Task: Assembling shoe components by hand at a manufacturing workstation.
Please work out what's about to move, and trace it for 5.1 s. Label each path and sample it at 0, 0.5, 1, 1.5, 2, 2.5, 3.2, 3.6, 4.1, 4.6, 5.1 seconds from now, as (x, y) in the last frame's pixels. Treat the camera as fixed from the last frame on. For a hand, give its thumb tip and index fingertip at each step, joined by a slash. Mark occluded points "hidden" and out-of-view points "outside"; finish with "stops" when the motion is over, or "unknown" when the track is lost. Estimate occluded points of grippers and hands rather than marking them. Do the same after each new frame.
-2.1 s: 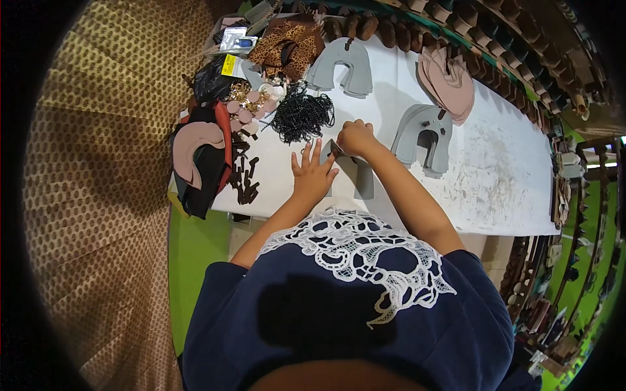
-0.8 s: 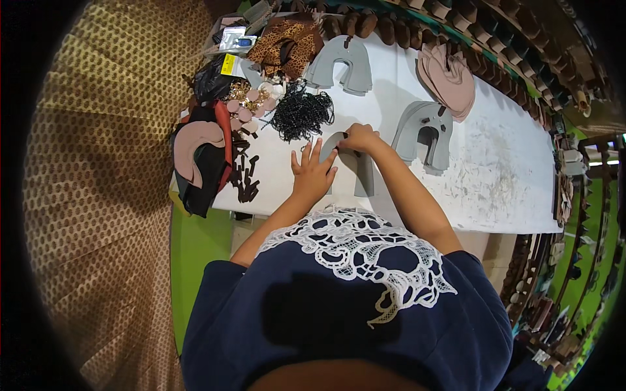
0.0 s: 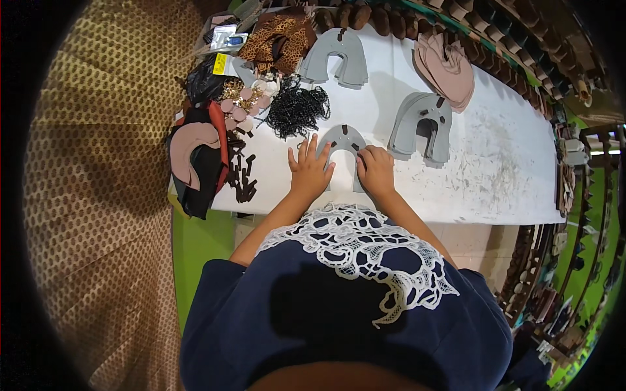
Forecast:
grey U-shaped shoe upper: (344, 140) (344, 140) (345, 140) (344, 140) (345, 139) (344, 140) (345, 139) (342, 142) (404, 153) (427, 110) (432, 110)
small dark brown strip: (334, 144) (334, 144) (334, 144) (334, 144) (334, 144) (334, 144) (332, 143) (333, 144) (392, 151) (418, 109) hidden
right hand: (359, 161)/(361, 153) (357, 162)/(359, 151) (353, 164)/(359, 150) (350, 165)/(355, 147) (351, 162)/(356, 147) (360, 159)/(361, 147) (360, 151)/(367, 140) (364, 149)/(367, 146) (420, 159)/(423, 158) (441, 117)/(442, 117) (418, 125)/(426, 103)

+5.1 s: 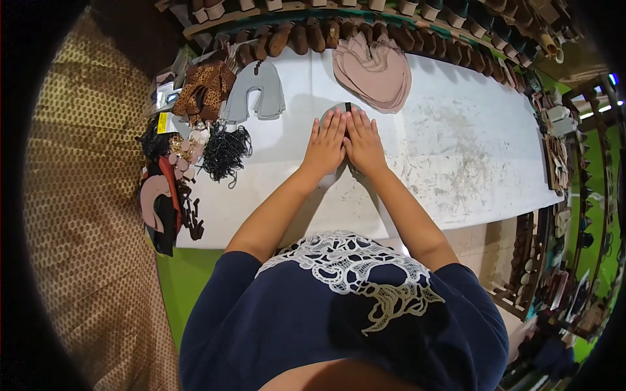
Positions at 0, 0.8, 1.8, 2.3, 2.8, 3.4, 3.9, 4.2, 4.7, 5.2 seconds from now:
grey U-shaped shoe upper: (255, 79) (255, 79) (255, 79) (256, 80) (253, 136) (256, 164) stops
left hand: (344, 142)/(344, 115) (344, 144)/(343, 118) (243, 129)/(243, 124) (240, 119)/(241, 119) (248, 181)/(247, 178) (275, 199)/(265, 175) (274, 196)/(263, 170) unknown
right hand: (345, 139)/(348, 114) (347, 142)/(348, 117) (299, 128)/(296, 118) (290, 113)/(288, 109) (289, 178)/(285, 170) (274, 186)/(276, 169) (277, 187)/(280, 165) (278, 187)/(280, 165) (269, 180)/(272, 166) (211, 212)/(205, 206)

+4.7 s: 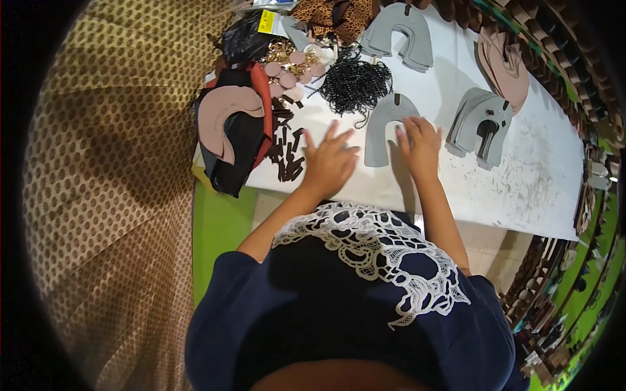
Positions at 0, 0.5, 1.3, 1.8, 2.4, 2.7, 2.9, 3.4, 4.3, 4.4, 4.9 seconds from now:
grey U-shaped shoe upper: (395, 111) (395, 111) (398, 112) (400, 111) (405, 114) (406, 116) (406, 117) (407, 123) (403, 119) (402, 118) (399, 115)
small dark brown strip: hidden (297, 136) (409, 117) (406, 116) (404, 113) (404, 118) (402, 116) (405, 118) (408, 122) (407, 121) (407, 117)
left hand: (354, 159)/(355, 150) (282, 146)/(284, 139) (378, 129)/(383, 121) unknown
right hand: (398, 133)/(404, 119) (304, 148)/(298, 139) (412, 121)/(415, 120) (410, 121)/(411, 119) (404, 128)/(407, 119) (401, 129)/(405, 119) (404, 134)/(408, 122) (409, 138)/(413, 130) (405, 137)/(410, 129) (404, 138)/(410, 130) (403, 137)/(407, 124)

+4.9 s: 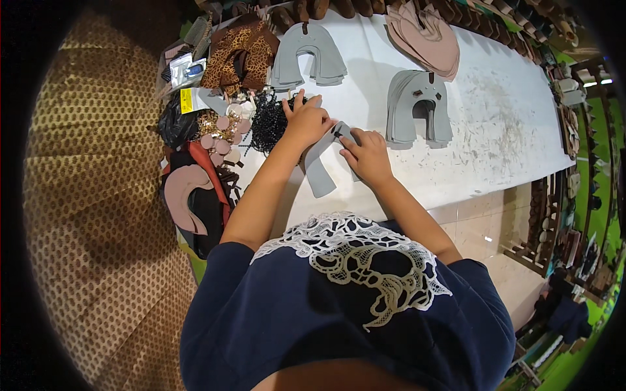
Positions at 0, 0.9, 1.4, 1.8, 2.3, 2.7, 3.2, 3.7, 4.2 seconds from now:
small dark brown strip: hidden hidden hidden (255, 199) (263, 191) (285, 176) (338, 144) (338, 146) hidden
left hand: (330, 125)/(324, 124) (322, 149)/(320, 134) (242, 172)/(238, 164) (237, 189)/(232, 183) (256, 193)/(251, 186) (282, 183)/(281, 177) (316, 146)/(316, 144) (318, 142)/(316, 142) (334, 159)/(318, 138)
right hand: (345, 153)/(344, 139) (347, 151)/(349, 142) (301, 170)/(300, 164) (268, 210)/(260, 206) (271, 192)/(266, 186) (291, 179)/(287, 171) (340, 148)/(342, 143) (338, 150)/(341, 145) (331, 126)/(335, 111)

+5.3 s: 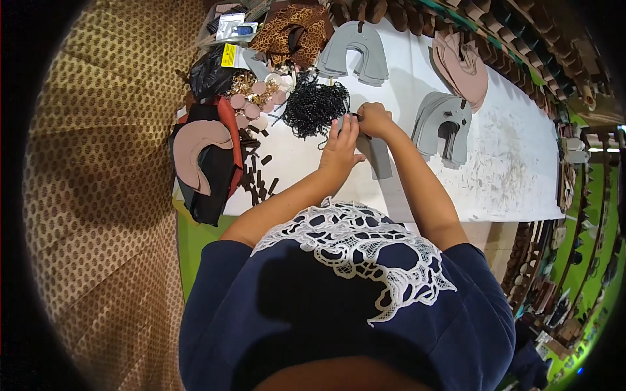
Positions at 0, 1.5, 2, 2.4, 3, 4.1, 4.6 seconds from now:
small dark brown strip: (357, 117) (346, 125) (347, 126) (350, 126) (347, 130) stops
left hand: (361, 157)/(354, 122) (353, 158)/(339, 129) (353, 158)/(338, 126) (355, 157)/(341, 126) (346, 141)/(342, 131) (345, 157)/(346, 135) (334, 155)/(330, 136)
right hand: (352, 124)/(359, 120) (354, 122)/(355, 121) (353, 120)/(356, 119) (357, 119)/(360, 117) (355, 121)/(364, 114) (371, 139)/(373, 127) (358, 149)/(364, 131)

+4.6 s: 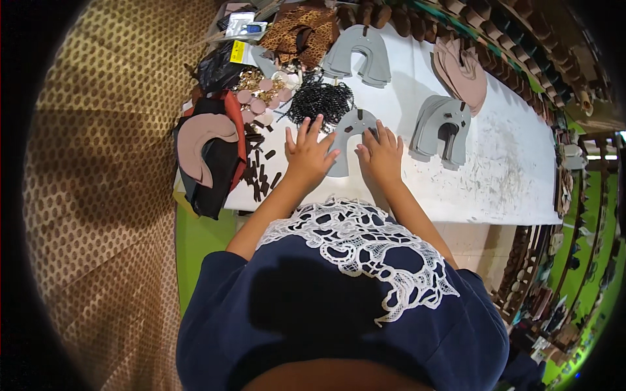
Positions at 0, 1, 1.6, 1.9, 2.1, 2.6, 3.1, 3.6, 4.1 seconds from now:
grey U-shaped shoe upper: (359, 125) (360, 125) (361, 124) (362, 125) (381, 128) (456, 118) stops
small dark brown strip: (372, 130) (372, 130) (372, 130) (371, 130) (391, 135) (463, 127) stops
small dark brown strip: (348, 129) (348, 129) (348, 127) (349, 127) (370, 131) (447, 119) stops
small dark brown strip: (276, 180) (292, 162) stops
left hand: (337, 153)/(334, 134) (288, 150)/(289, 144) (340, 146)/(336, 131) (338, 133)/(335, 131) (353, 137)/(349, 134) (429, 123)/(424, 119) (430, 145)/(441, 120) (425, 143)/(431, 118) (333, 72)/(335, 66)
right hand: (360, 148)/(367, 131) (301, 166)/(302, 160) (383, 140)/(390, 131) (379, 138)/(385, 137) (396, 145)/(401, 143) (465, 137)/(464, 138) (436, 141)/(449, 121) (438, 135)/(448, 119) (387, 94)/(385, 85)

